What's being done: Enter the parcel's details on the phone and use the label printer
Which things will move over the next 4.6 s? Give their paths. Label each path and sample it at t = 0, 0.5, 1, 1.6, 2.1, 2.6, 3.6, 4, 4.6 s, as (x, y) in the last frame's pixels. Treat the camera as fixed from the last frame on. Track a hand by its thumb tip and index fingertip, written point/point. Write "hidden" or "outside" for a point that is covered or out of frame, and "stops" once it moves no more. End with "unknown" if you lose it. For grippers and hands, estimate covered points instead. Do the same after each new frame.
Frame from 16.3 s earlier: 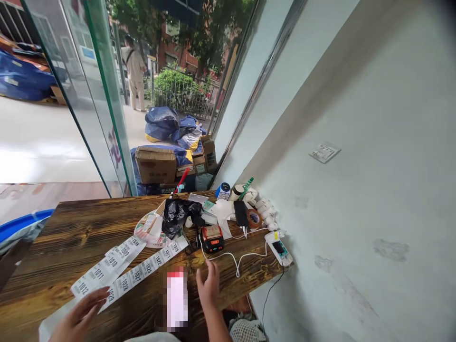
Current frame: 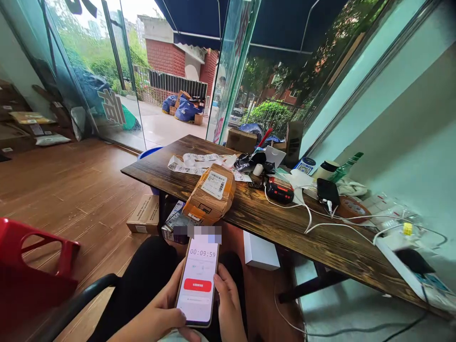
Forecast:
smartphone: (199, 280) (199, 281) (200, 283) (201, 281) (199, 284) (203, 285) (213, 270) (225, 257) (224, 266)
left hand: (182, 327)/(181, 255) (178, 321)/(184, 259) (179, 321)/(185, 261) (179, 324)/(189, 261) (177, 319)/(190, 260) (186, 303)/(197, 262) unknown
right hand: (219, 274)/(213, 263) (200, 278)/(204, 265) (203, 275)/(203, 265) (202, 286)/(207, 252) (217, 278)/(217, 258) (205, 282)/(209, 259) (227, 277)/(219, 259) (239, 259)/(228, 246) (234, 284)/(230, 246)

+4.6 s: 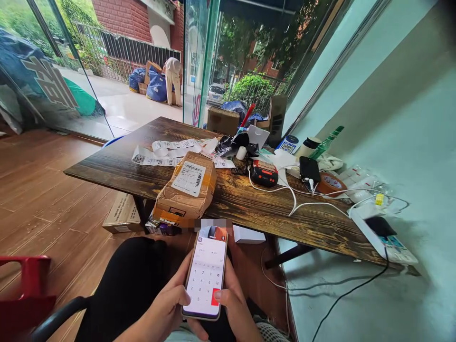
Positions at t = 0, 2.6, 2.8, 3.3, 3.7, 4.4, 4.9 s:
smartphone: (207, 272) (204, 259) (203, 271) (203, 282) (203, 283) (199, 284) (198, 286)
right hand: (216, 294)/(212, 247) (217, 235)/(212, 220) (217, 277)/(209, 243) (213, 286)/(210, 253) (203, 287)/(209, 255) (215, 297)/(203, 259) (210, 298)/(202, 261)

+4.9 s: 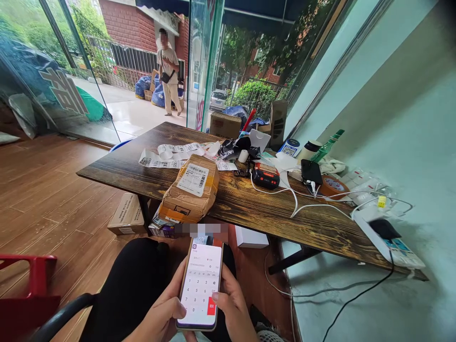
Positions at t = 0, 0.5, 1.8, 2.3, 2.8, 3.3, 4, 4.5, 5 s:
smartphone: (202, 282) (202, 281) (198, 288) stops
left hand: (182, 313)/(185, 256) (181, 314)/(184, 254) (193, 256)/(213, 269) (192, 256)/(214, 266) (194, 259)/(217, 270) (193, 259)/(212, 266) (193, 259)/(213, 268) (193, 257)/(215, 272) (192, 256)/(215, 271)
right hand: (213, 294)/(206, 259) (214, 293)/(207, 258) (221, 288)/(210, 260) (200, 314)/(215, 261) (206, 290)/(211, 262) (218, 323)/(217, 273) (220, 335)/(209, 286) outside outside

